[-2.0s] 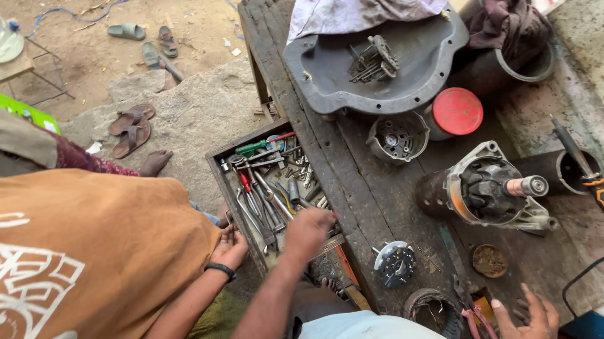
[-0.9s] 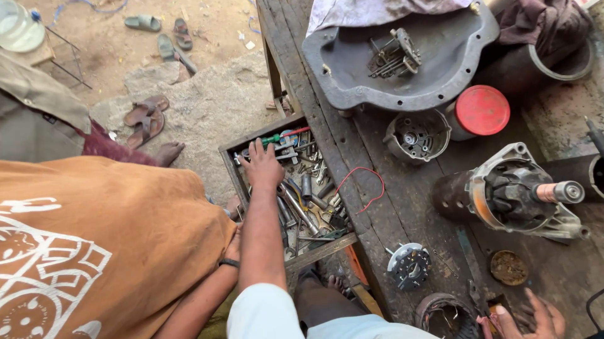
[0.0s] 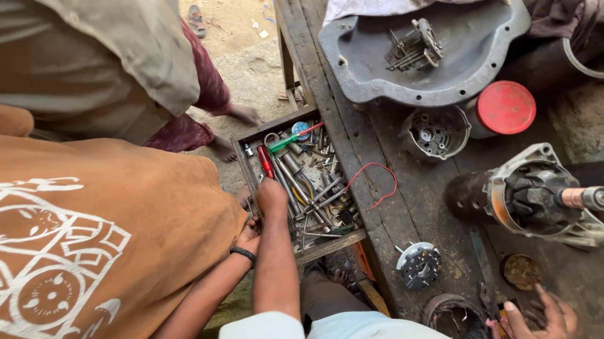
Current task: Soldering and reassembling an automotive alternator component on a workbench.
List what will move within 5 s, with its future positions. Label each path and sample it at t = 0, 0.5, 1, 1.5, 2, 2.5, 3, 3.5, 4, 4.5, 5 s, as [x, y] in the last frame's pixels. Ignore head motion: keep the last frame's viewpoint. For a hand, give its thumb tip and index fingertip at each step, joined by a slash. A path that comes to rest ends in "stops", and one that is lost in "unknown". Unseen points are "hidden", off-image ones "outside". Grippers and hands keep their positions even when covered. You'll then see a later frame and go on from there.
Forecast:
small thin metal scraping tool: hidden hidden hidden hidden hidden hidden hidden outside outside [542, 334] [526, 317]
red-handled screwdriver: [265, 162] [291, 150] [291, 150] [291, 150] [268, 147] stops
steel bearing puller: [329, 192] [329, 192] [329, 192] [321, 192] [291, 168] stops
left hand: [273, 184]/[275, 186] [264, 183]/[260, 175] [264, 180]/[261, 180] [319, 202]/[304, 176] [273, 176]/[272, 155] [320, 179]/[321, 172] [322, 185]/[319, 185] outside [511, 323]/[537, 280] [515, 323]/[530, 281] [513, 325]/[535, 284]
right hand: [511, 305]/[532, 289] [501, 308]/[529, 295] [498, 320]/[524, 310] [495, 319]/[521, 311] [498, 320]/[524, 311] [497, 324]/[522, 313] outside/[529, 327] outside outside [540, 335]/[542, 333] [522, 323]/[529, 321]

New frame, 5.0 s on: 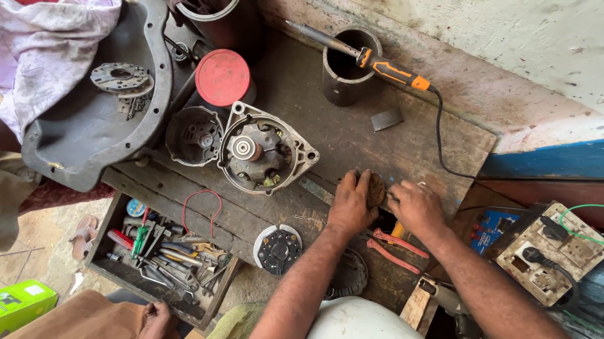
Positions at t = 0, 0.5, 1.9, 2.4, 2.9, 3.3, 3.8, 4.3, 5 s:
small thin metal scraping tool: [390, 194] [400, 201] [292, 227] [289, 228] [290, 231] [288, 243] [292, 224] [291, 229] [285, 233]
left hand: [375, 214]/[366, 170] [367, 212]/[356, 166] [258, 249]/[260, 243] [259, 250]/[261, 243] [258, 249]/[260, 241] [260, 248]/[264, 241] [260, 248]/[264, 239] stops
right hand: [389, 202]/[394, 195] [410, 205]/[407, 204] [290, 229]/[291, 226] [285, 231]/[288, 226] [289, 235]/[291, 231] [290, 246]/[292, 241] [302, 224]/[300, 226] [291, 232]/[290, 230] [286, 237]/[285, 229]

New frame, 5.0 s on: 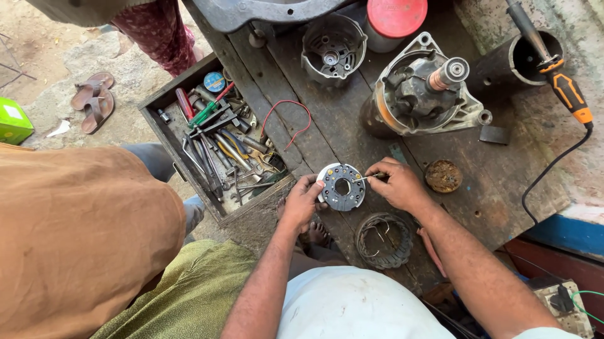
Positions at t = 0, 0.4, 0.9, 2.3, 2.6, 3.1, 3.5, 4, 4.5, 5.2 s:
small thin metal scraping tool: [368, 177] [369, 172] [373, 183] [369, 192] [368, 192] [370, 191] [371, 188] [371, 188] [402, 176] [392, 173]
right hand: [370, 180]/[369, 174] [370, 176]/[370, 170] [375, 186]/[375, 183] [370, 195]/[369, 190] [370, 197]/[370, 191] [371, 195]/[372, 189] [372, 192]/[373, 186] [372, 192]/[373, 186] [405, 179]/[406, 175] [385, 187]/[389, 180]

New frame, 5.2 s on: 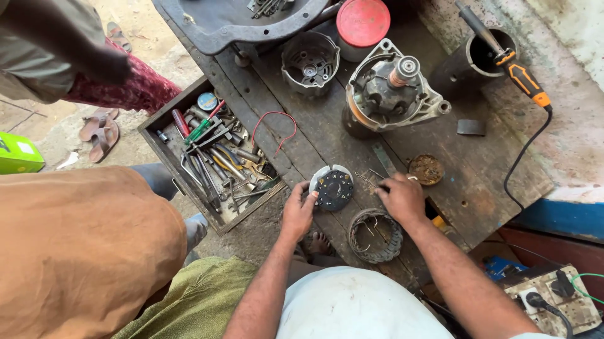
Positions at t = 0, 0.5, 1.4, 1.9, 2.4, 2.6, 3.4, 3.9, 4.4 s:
silver solder wire: hidden hidden [361, 239] [368, 233] [368, 247] [369, 251] [366, 246] [351, 244] [357, 247]
left hand: [315, 192]/[311, 184] [353, 217]/[353, 205] [361, 246]/[362, 248] [343, 238]/[344, 240] [348, 239]/[348, 239] [354, 244]/[355, 244] [334, 229]/[334, 229] [336, 230]/[336, 228] [345, 239]/[345, 233]
right hand: [377, 193]/[381, 186] [386, 223]/[384, 225] [374, 254]/[369, 251] [392, 244]/[389, 241] [400, 245]/[383, 234] [396, 243]/[388, 238] [413, 237]/[398, 233] [365, 258]/[366, 259] [369, 260]/[368, 254]

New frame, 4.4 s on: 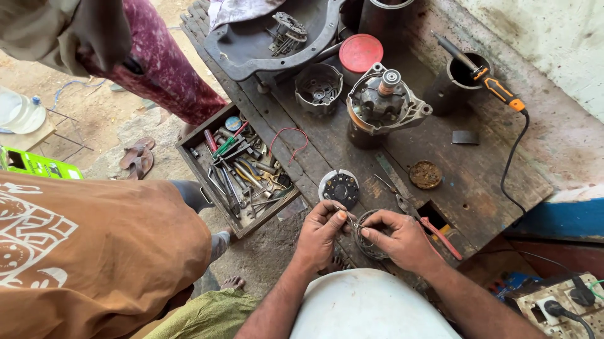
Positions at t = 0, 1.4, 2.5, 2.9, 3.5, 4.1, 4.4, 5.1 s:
silver solder wire: [353, 221] [356, 221] [363, 210] [358, 210] [333, 218] [257, 213] [234, 199] [226, 183]
left hand: [342, 213]/[343, 210] [350, 217]/[347, 220] [333, 217]/[330, 218] [317, 215]/[311, 218] [288, 216]/[281, 217] [207, 191]/[205, 190] [191, 162]/[189, 158] [201, 155]/[194, 149]
right hand: [364, 232]/[363, 229] [369, 231]/[370, 226] [410, 199]/[405, 198] [406, 208]/[404, 204] [394, 226]/[386, 223] [422, 234]/[421, 223] [404, 232]/[408, 218] [389, 235]/[400, 221]

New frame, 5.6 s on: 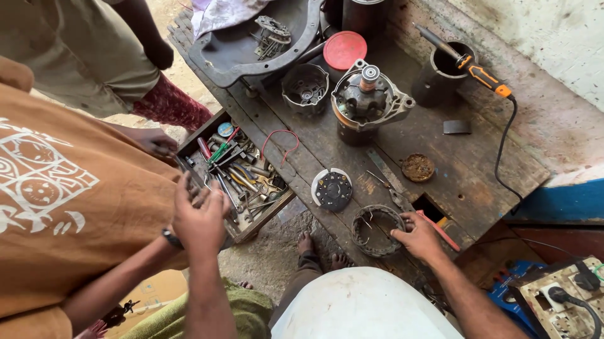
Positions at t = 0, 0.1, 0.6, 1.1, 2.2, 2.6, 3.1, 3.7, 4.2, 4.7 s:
round black and silver rectifier plate: [332, 189] [332, 189] [332, 189] [332, 189] [341, 197] [347, 196] [345, 198] [343, 191] [346, 188] [348, 189]
stator ring with copper windings: [379, 231] [384, 230] [372, 213] [316, 214] [303, 152] [304, 150] [325, 149] [325, 142] [319, 124] [318, 131]
silver solder wire: [193, 198] [189, 200] [166, 207] [166, 207] hidden hidden hidden hidden hidden hidden
left hand: [216, 192]/[194, 176] [230, 198]/[212, 183] [336, 201]/[345, 222] [299, 231]/[304, 220] [304, 184]/[311, 183] [304, 184]/[310, 180] [322, 186]/[328, 182] [318, 175]/[323, 165] [328, 174]/[329, 155] [330, 161]/[330, 154]
right hand: [392, 233]/[400, 216] [396, 231]/[404, 214] [366, 242]/[353, 229] [354, 235]/[353, 201] [355, 192]/[355, 181] [358, 191]/[359, 185] [368, 190]/[364, 187] [368, 184]/[366, 178] [381, 177]/[375, 177] [370, 186]/[372, 179]

